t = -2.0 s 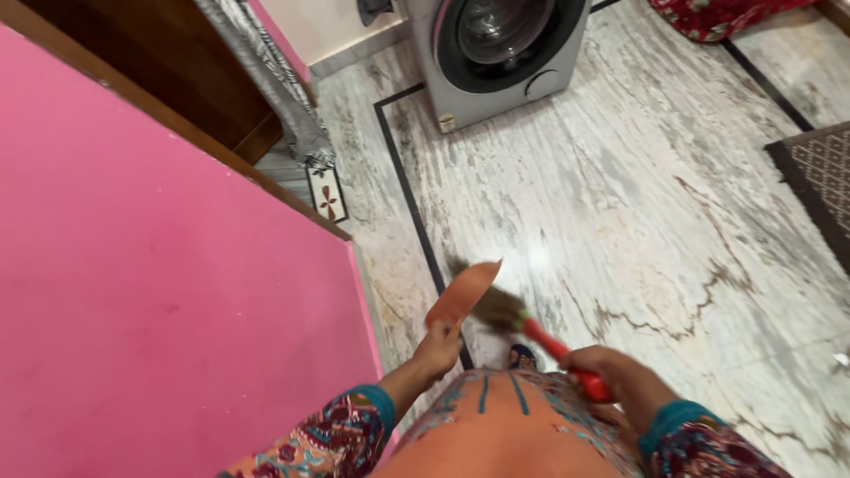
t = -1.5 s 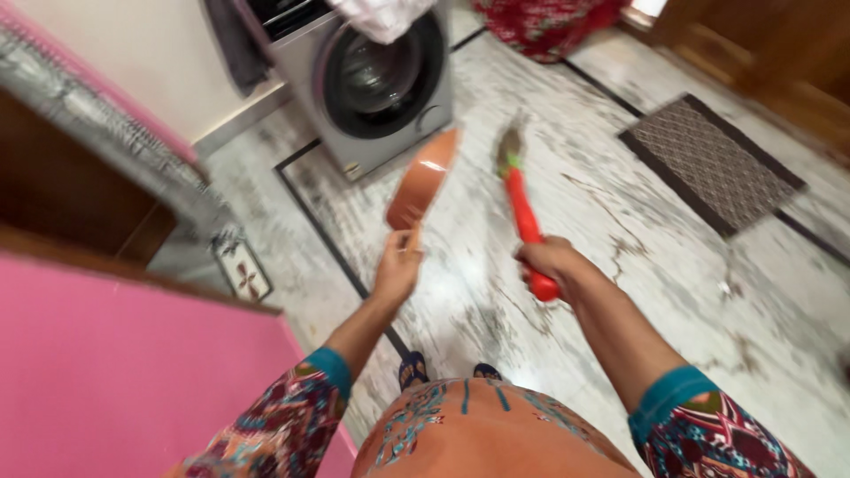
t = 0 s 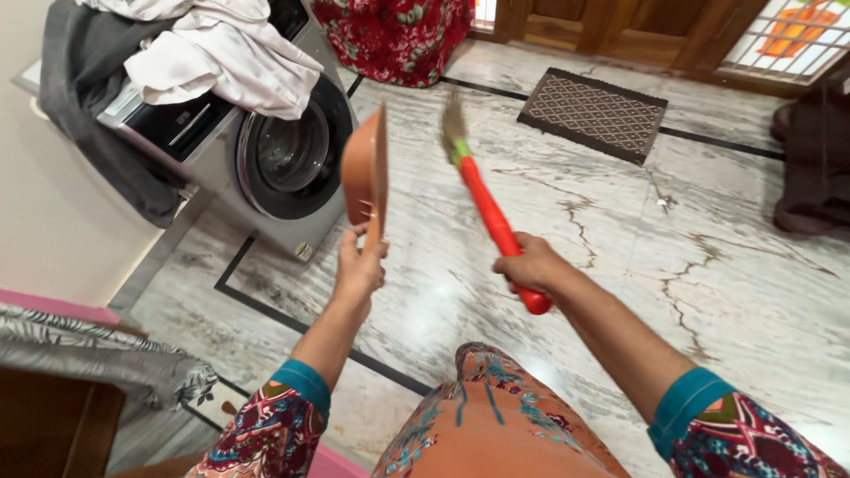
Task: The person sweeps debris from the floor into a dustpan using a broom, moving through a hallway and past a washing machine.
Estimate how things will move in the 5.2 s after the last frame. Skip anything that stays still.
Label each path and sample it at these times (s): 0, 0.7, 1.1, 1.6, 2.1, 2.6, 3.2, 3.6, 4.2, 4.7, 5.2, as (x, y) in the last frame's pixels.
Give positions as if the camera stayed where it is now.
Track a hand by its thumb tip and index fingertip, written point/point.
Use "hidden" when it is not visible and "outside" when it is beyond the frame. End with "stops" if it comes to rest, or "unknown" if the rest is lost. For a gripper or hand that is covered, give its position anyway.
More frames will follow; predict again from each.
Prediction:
orange-brown plastic dustpan: (367, 173) (415, 256) (456, 82) (348, 119) (389, 164) (416, 2) (369, 108) (385, 74) outside (375, 42) outside
grass broom with red handle: (478, 190) (476, 261) (564, 174) (412, 98) (467, 191) (521, 93) (398, 92) (479, 133) outside (425, 55) (512, 60)
left hand: (389, 243)/(377, 227) (420, 284)/(421, 288) (440, 138)/(439, 130) (356, 163)/(349, 160) (388, 193)/(381, 198) (405, 58)/(391, 44) (359, 108)/(346, 123) (363, 87)/(363, 97) outside (374, 63)/(369, 60) (418, 14)/(414, 14)
right hand: (495, 265)/(502, 245) (498, 294)/(502, 299) (552, 226)/(559, 226) (428, 152)/(436, 146) (474, 223)/(478, 231) (500, 134)/(505, 137) (406, 125)/(406, 132) (467, 162)/(463, 168) (431, 3)/outside (434, 73)/(445, 82) (483, 87)/(487, 100)

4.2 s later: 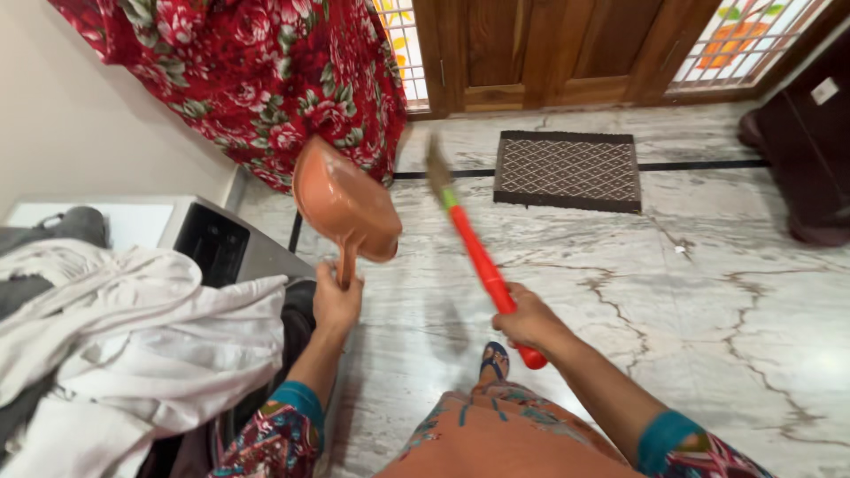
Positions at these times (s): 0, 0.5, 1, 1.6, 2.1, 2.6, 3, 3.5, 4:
orange-brown plastic dustpan: (345, 204) (358, 306) (418, 235) (336, 187) (369, 221) (536, 173) (671, 345) (534, 316) (594, 255)
grass broom with red handle: (469, 239) (434, 301) (559, 285) (380, 213) (453, 282) (586, 287) outside (568, 414) (687, 339)
left hand: (360, 279)/(337, 269) (370, 336)/(365, 339) (412, 265)/(407, 267) (320, 205)/(308, 221) (337, 234)/(335, 226) (463, 190)/(480, 178) (582, 297)/(605, 299) (503, 307)/(505, 295) (548, 260)/(547, 241)
right hand: (500, 321)/(512, 284) (468, 333)/(477, 328) (550, 339)/(557, 348) (398, 259)/(408, 254) (438, 321)/(454, 334) (518, 345)/(524, 364) (614, 467)/outside (529, 440)/(532, 450) (640, 394)/(626, 408)

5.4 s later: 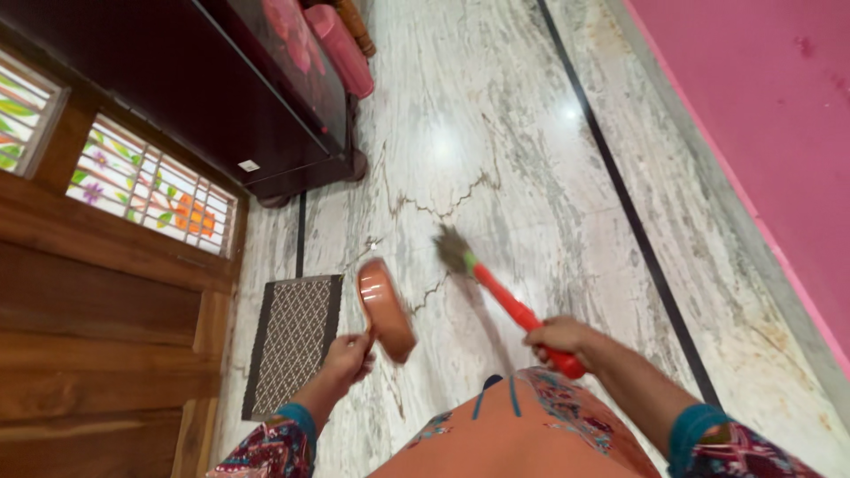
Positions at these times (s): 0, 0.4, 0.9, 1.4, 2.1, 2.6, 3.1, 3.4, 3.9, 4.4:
orange-brown plastic dustpan: (384, 311) (536, 142) (535, 246) (396, 206) (573, 157) (408, 240) (354, 76) (501, 105) (468, 213) (359, 102)
grass broom with red handle: (491, 285) (671, 142) (636, 246) (520, 172) (697, 165) (521, 233) (501, 55) (630, 47) (564, 190) (512, 33)
left hand: (369, 334)/(370, 342) (514, 213)/(508, 199) (515, 285)/(510, 271) (393, 257)/(387, 245) (548, 206)/(543, 192) (408, 267)/(401, 264) (378, 141)/(363, 131) (497, 160)/(487, 149) (462, 222)/(460, 242) (385, 157)/(369, 150)
right hand: (526, 341)/(529, 343) (664, 238)/(671, 227) (651, 301)/(667, 304) (580, 223)/(572, 219) (689, 191)/(694, 199) (557, 269)/(562, 273) (561, 115)/(560, 123) (640, 109)/(644, 116) (609, 227)/(615, 229) (585, 90)/(580, 91)

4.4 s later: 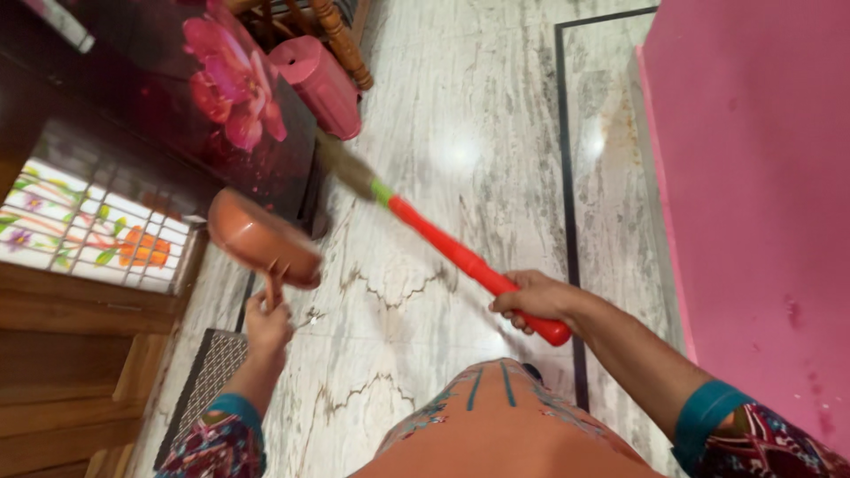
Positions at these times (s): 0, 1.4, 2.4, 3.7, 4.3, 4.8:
orange-brown plastic dustpan: (264, 242) (274, 117) (390, 182) (388, 150) outside outside
grass broom with red handle: (417, 223) (400, 133) (483, 153) (468, 137) outside (541, 15)
left hand: (286, 307)/(272, 294) (299, 166)/(297, 168) (396, 195)/(393, 208) (386, 159)/(378, 170) (373, 2)/(364, 3) (455, 2)/(445, 3)
right hand: (492, 308)/(491, 300) (458, 220)/(459, 215) (535, 174)/(538, 180) (511, 155)/(517, 157) outside (565, 32)/(576, 24)

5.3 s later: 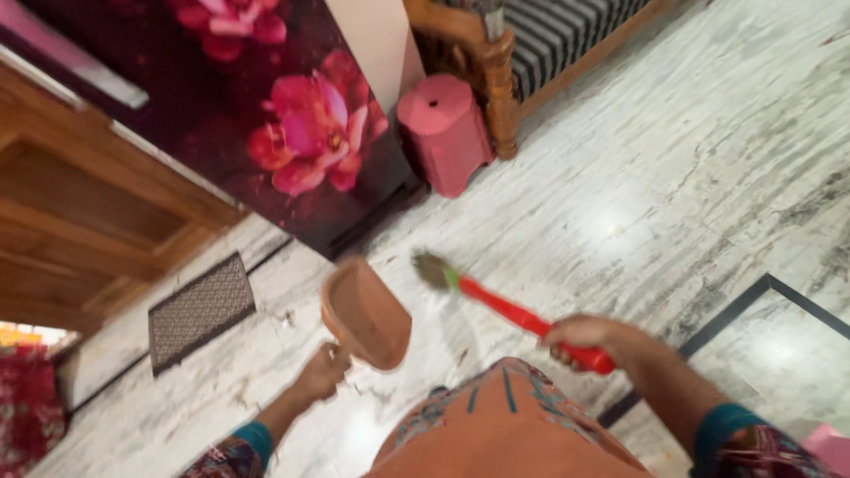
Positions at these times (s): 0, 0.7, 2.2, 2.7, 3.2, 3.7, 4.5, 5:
orange-brown plastic dustpan: (367, 316) (569, 288) (358, 474) outside outside outside outside outside
grass broom with red handle: (487, 297) (680, 284) (486, 438) (305, 468) outside (353, 432) outside outside
left hand: (351, 357)/(344, 354) (547, 331)/(536, 316) outside outside outside outside outside outside
right hand: (544, 344)/(546, 348) (682, 323)/(687, 328) (540, 472)/(547, 469) outside/(397, 464) outside (393, 397)/(394, 395) outside outside

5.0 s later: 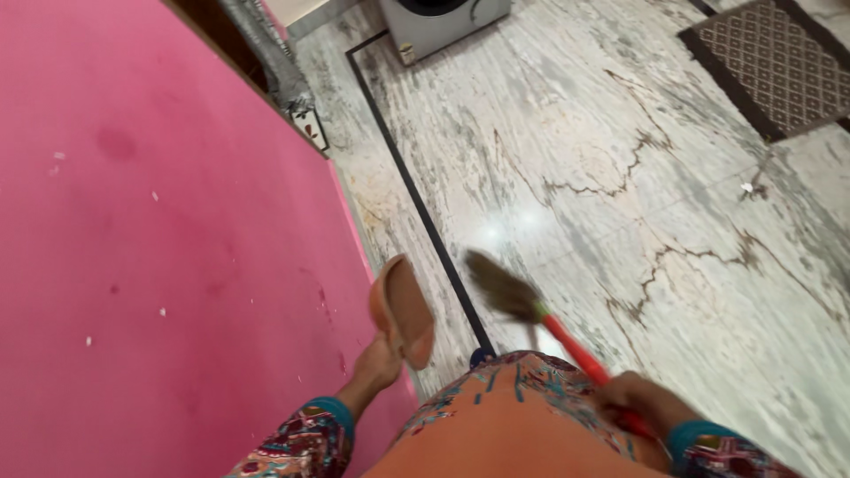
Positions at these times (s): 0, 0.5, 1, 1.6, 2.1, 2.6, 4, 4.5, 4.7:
orange-brown plastic dustpan: (402, 313) (397, 183) (338, 258) (377, 138) (327, 143) (396, 154) (373, 91) outside outside
grass broom with red handle: (558, 331) (531, 215) (381, 241) (570, 200) (410, 110) (476, 164) (472, 112) (430, 7) (371, 24)
left hand: (401, 343)/(385, 340) (390, 259)/(384, 247) (338, 270)/(341, 285) (374, 198)/(365, 188) (334, 171)/(326, 174) (397, 173)/(385, 175) (366, 111)/(362, 107) outside (292, 25)/(283, 14)
right hand: (591, 400)/(602, 409) (551, 315)/(564, 312) (442, 288)/(449, 287) (565, 261)/(574, 268) (461, 169)/(470, 168) (511, 201)/(517, 200) (484, 147)/(490, 152) (443, 74)/(458, 71) (404, 72)/(414, 67)

